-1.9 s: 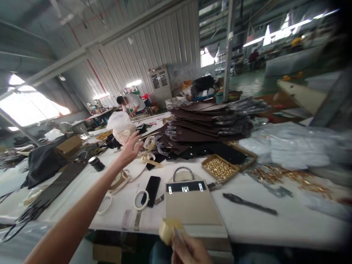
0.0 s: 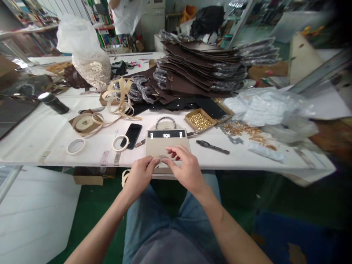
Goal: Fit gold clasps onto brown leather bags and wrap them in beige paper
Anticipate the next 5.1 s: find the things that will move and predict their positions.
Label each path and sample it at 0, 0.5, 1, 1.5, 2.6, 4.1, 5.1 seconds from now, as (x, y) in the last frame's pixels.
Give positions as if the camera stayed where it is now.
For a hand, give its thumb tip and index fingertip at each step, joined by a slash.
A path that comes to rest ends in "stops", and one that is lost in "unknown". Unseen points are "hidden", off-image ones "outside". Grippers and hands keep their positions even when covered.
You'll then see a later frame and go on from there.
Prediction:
beige paper tape strip: (128, 175) (137, 171) (131, 138) (131, 138) (129, 139) hidden (141, 179)
left hand: (158, 159)/(152, 171) (161, 145)/(152, 156) (164, 133)/(155, 136) stops
right hand: (163, 160)/(166, 151) (170, 143)/(167, 145) (171, 134)/(169, 135) (169, 134)/(167, 136) (167, 135)/(169, 133) (170, 132)/(169, 133) (146, 150)/(149, 161)

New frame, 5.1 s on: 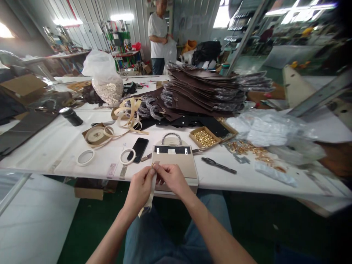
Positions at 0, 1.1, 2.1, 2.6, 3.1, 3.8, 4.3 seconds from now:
beige paper tape strip: (150, 195) (147, 181) (151, 179) (151, 179) (157, 190) (181, 193) (178, 188)
left hand: (154, 169)/(157, 178) (152, 159)/(147, 173) (156, 159)/(150, 173) (156, 160)/(151, 173) (160, 166)/(162, 175) (179, 189)/(168, 209) (187, 184)/(183, 193)
right hand: (155, 165)/(157, 177) (159, 150)/(160, 150) (159, 148)/(159, 151) (159, 148)/(160, 144) (156, 153)/(156, 152) (158, 153)/(157, 154) (183, 175)/(182, 160)

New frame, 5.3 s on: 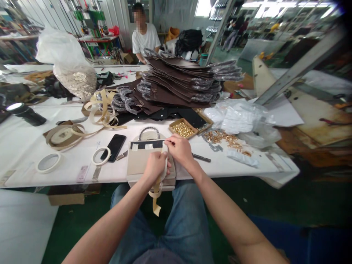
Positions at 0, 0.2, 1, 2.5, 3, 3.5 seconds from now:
beige paper tape strip: (157, 186) (159, 184) (160, 186) (118, 210) (136, 200) hidden
beige handbag with handle: (146, 161) (146, 161) (146, 161) (146, 161) (150, 162) (151, 169)
left hand: (168, 152)/(169, 161) (168, 152)/(169, 159) (168, 154)/(165, 165) (118, 176)/(117, 188) (132, 172)/(135, 186) unknown
right hand: (166, 142)/(165, 144) (165, 142)/(163, 144) (164, 147)/(161, 147) (163, 148)/(164, 139) (164, 153)/(173, 150) (166, 151)/(167, 153)

